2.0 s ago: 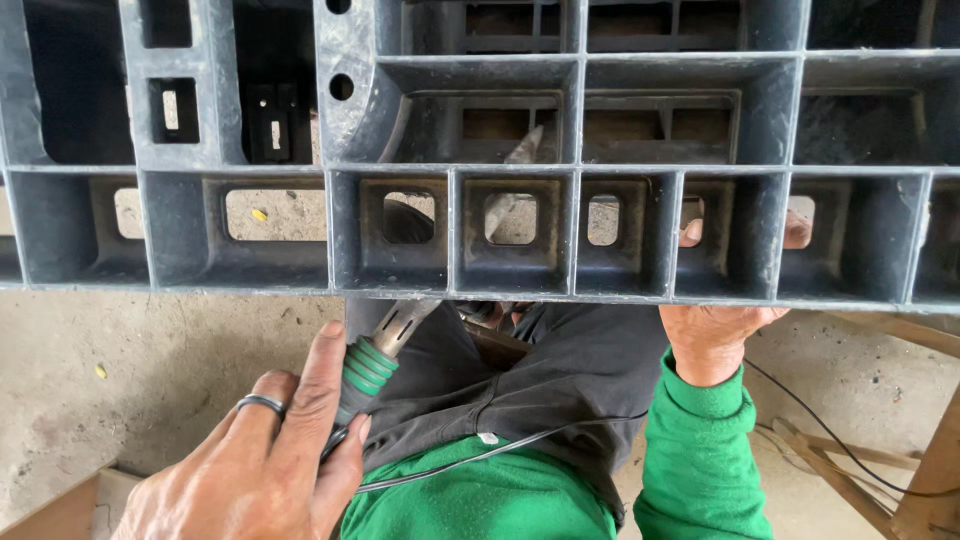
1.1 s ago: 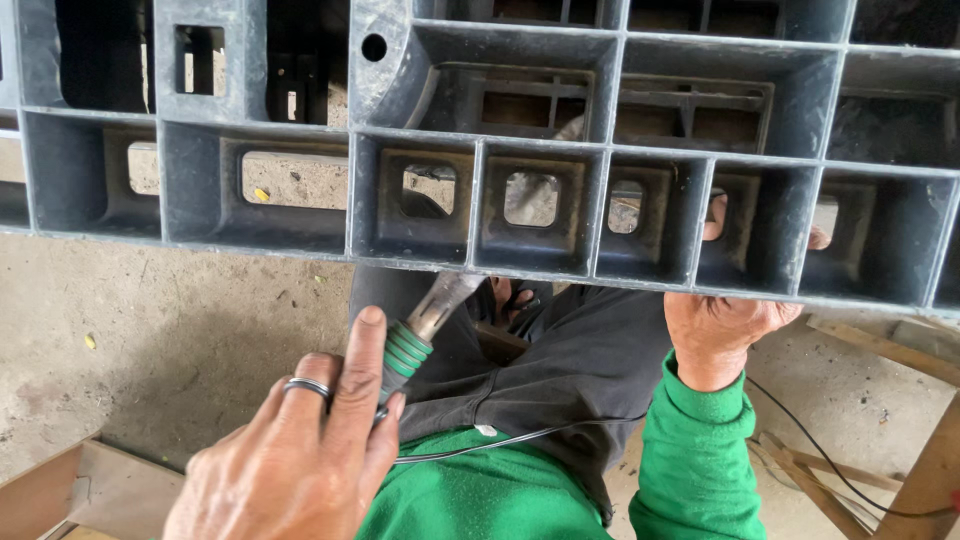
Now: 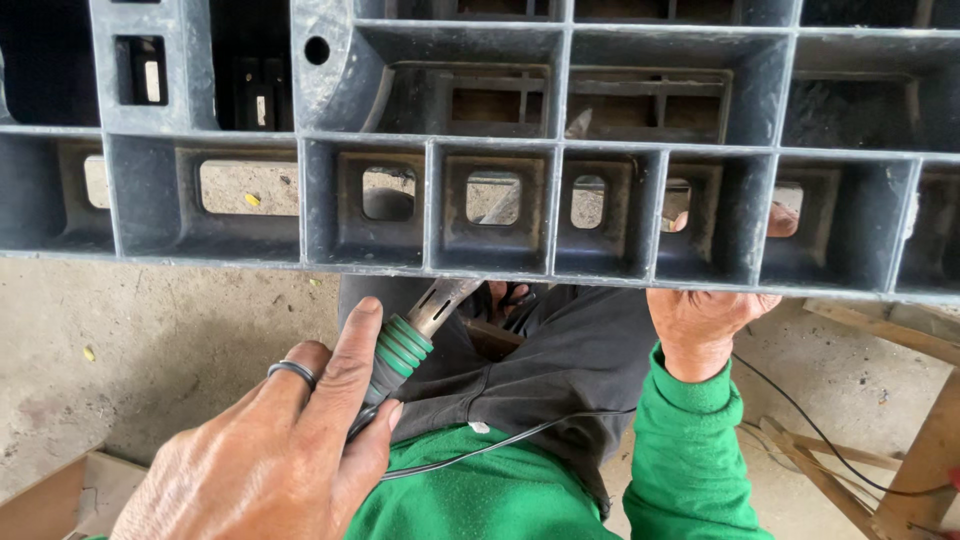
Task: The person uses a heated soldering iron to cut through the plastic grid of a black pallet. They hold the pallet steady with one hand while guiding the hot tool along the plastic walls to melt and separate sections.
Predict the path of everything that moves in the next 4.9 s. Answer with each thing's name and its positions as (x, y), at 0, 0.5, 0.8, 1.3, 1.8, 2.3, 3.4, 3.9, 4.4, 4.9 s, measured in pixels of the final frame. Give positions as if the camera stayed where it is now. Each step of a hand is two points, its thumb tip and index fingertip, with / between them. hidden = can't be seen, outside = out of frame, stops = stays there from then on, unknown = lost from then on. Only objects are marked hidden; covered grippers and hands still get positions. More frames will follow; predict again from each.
soldering iron with green and black handle: (403, 345) (423, 358) (441, 367) (434, 376) (448, 370) (460, 365) (466, 370) (462, 361) stops
left hand: (383, 426)/(350, 309) (404, 430)/(378, 321) (420, 426)/(409, 325) (432, 420)/(400, 346) (449, 413)/(413, 339) (455, 409)/(426, 337) (458, 411)/(436, 344) (458, 407)/(429, 335) stops
right hand: (669, 215)/(701, 186) (673, 214)/(726, 178) (674, 217)/(712, 186) (663, 217)/(716, 182) (669, 217)/(725, 185) (653, 219)/(707, 179) (671, 210)/(727, 175) (664, 210)/(745, 174) (705, 204)/(764, 187) (668, 215)/(754, 178)

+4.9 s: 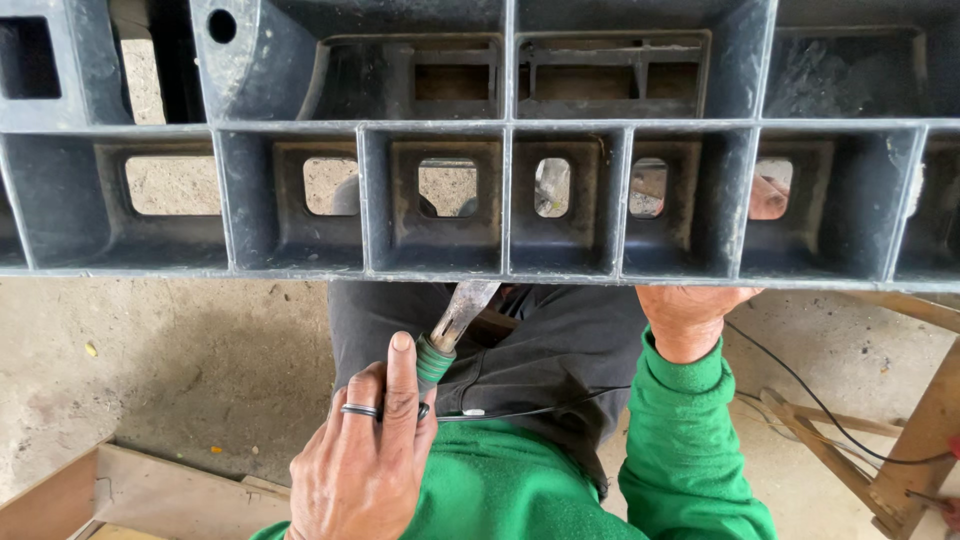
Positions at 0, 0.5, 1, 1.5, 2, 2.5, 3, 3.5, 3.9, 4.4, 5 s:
soldering iron with green and black handle: (432, 359) (423, 362) (413, 362) (401, 368) (424, 362) (419, 356) (411, 357) (409, 355) (391, 357) (488, 388) (578, 390)
left hand: (432, 403)/(397, 331) (421, 400)/(392, 333) (408, 398)/(379, 334) (403, 405)/(369, 344) (424, 404)/(388, 336) (418, 398)/(382, 331) (416, 396)/(374, 328) (412, 389)/(375, 331) (397, 392)/(352, 338) (486, 487)/(455, 372) (399, 303)/(371, 306)
right hand: (646, 194)/(735, 151) (651, 194)/(678, 167) (664, 190)/(692, 164) (673, 192)/(696, 162) (667, 189)/(694, 163) (673, 190)/(721, 158) (672, 203)/(748, 174) (654, 199)/(702, 170) (672, 199)/(691, 178) (515, 417)/(498, 368) (565, 407)/(563, 366)

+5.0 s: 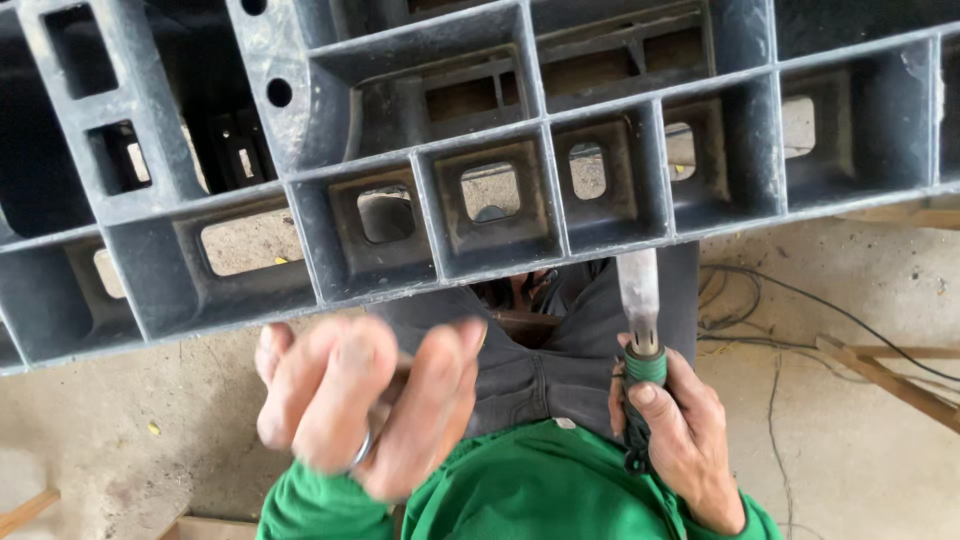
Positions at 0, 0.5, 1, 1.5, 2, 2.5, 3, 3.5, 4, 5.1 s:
soldering iron with green and black handle: (645, 364) (630, 349) (616, 347) (626, 358) (608, 363) (592, 368) (596, 361) (622, 367) (612, 369) (616, 377)
left hand: (471, 309)/(452, 315) (461, 258)/(469, 281) (469, 279)/(479, 284) (472, 225)/(454, 173) (438, 154)/(437, 106) (455, 161)/(438, 106) (435, 161)/(419, 109) (441, 156)/(430, 113) (511, 206)/(453, 114) (424, 157)/(417, 113)
right hand: (637, 383)/(623, 344) (634, 365)/(606, 342) (608, 363)/(595, 350) (625, 377)/(608, 343) (608, 382)/(589, 353) (585, 386)/(575, 354) (586, 378)/(585, 342) (619, 385)/(603, 346) (614, 391)/(593, 356) (620, 444)/(623, 354)

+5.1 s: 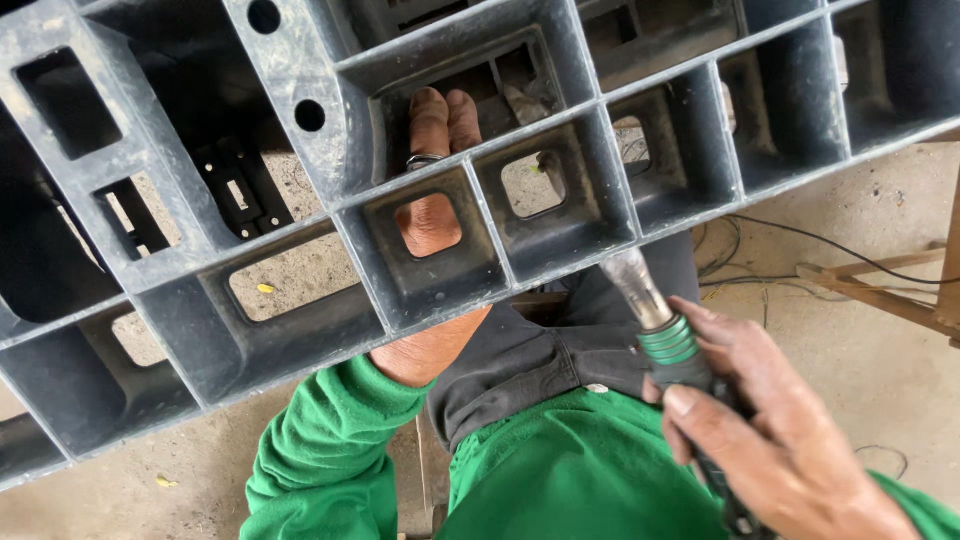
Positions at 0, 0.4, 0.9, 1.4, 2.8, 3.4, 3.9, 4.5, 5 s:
soldering iron with green and black handle: (667, 341) (713, 308) (730, 300) (781, 284) (658, 324) (621, 322) (624, 324) (621, 339) (626, 334)
left hand: (448, 150)/(436, 104) (436, 154)/(438, 104) (435, 150)/(430, 104) (433, 144)/(432, 113) (436, 154)/(438, 112) (480, 232)/(478, 200) (439, 191)/(444, 166) (439, 188)/(442, 168) (448, 182)/(449, 167)
right hand: (686, 406)/(669, 317) (739, 380)/(714, 299) (761, 366)/(742, 276) (817, 343)/(796, 275) (660, 367)/(665, 292) (619, 352)/(631, 292) (620, 355)/(635, 291) (621, 372)/(628, 307) (620, 365)/(630, 301)

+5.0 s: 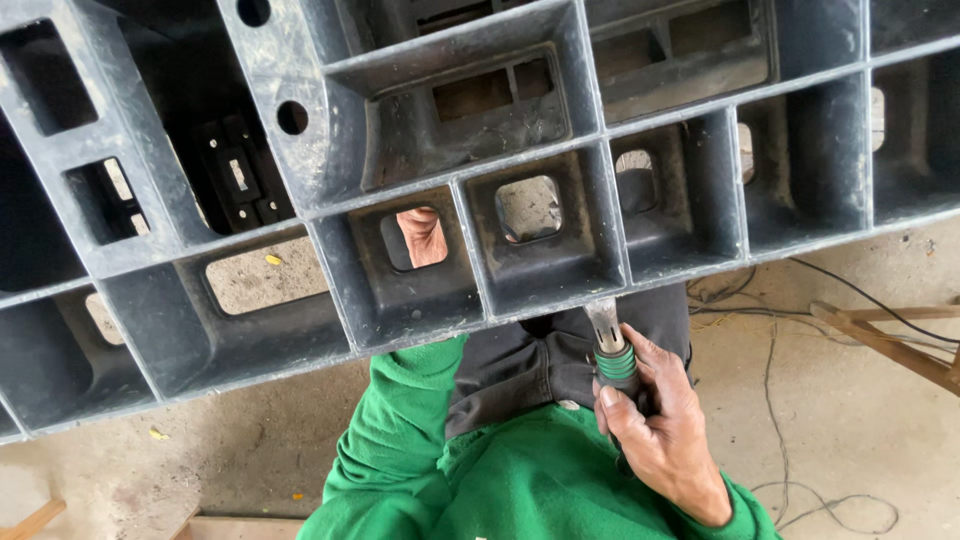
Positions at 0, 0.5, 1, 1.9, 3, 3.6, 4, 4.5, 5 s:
soldering iron with green and black handle: (615, 361) (634, 358) (689, 365) (697, 381) (818, 325) (824, 329) (828, 332) (840, 315) (861, 300)
left hand: (448, 188)/(452, 172) (433, 205)/(432, 196) (441, 202)/(438, 198) (459, 197)/(455, 200) (465, 197)/(474, 215) (463, 204)/(475, 208) (470, 218)/(474, 196) (479, 233)/(467, 195) (467, 237)/(459, 205)
right hand: (605, 393)/(624, 328) (625, 389)/(648, 322) (693, 410)/(687, 330) (708, 448)/(704, 348) (847, 376)/(823, 305) (849, 378)/(829, 305) (839, 370)/(832, 311) (859, 365)/(854, 287) (863, 342)/(862, 285)

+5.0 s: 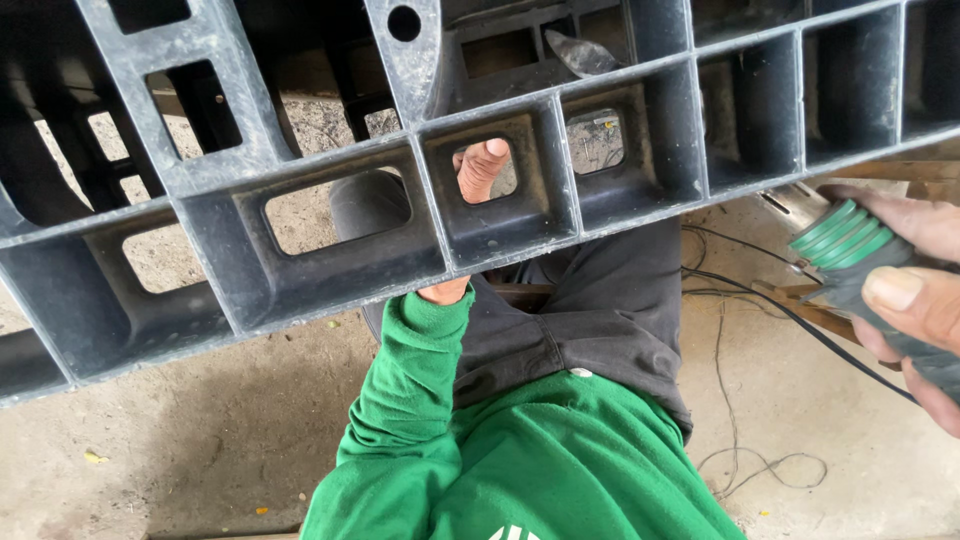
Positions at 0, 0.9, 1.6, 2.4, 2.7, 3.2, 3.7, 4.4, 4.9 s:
soldering iron with green and black handle: (840, 237) (646, 312) (628, 324) (634, 331) (647, 323) (764, 276) (817, 266) (790, 261) (817, 230)
left hand: (495, 185)/(487, 153) (482, 145)/(490, 162) (470, 152)/(481, 158) (472, 153)/(478, 148) (472, 152)/(485, 151) (471, 150)/(476, 157) (476, 152)/(483, 152) stops
right hand: (847, 269)/(836, 228) (647, 341)/(663, 271) (630, 351)/(641, 285) (634, 362)/(643, 294) (651, 367)/(661, 284) (789, 319)/(783, 236) (843, 296)/(805, 242) (824, 303)/(805, 228) (824, 275)/(802, 225)

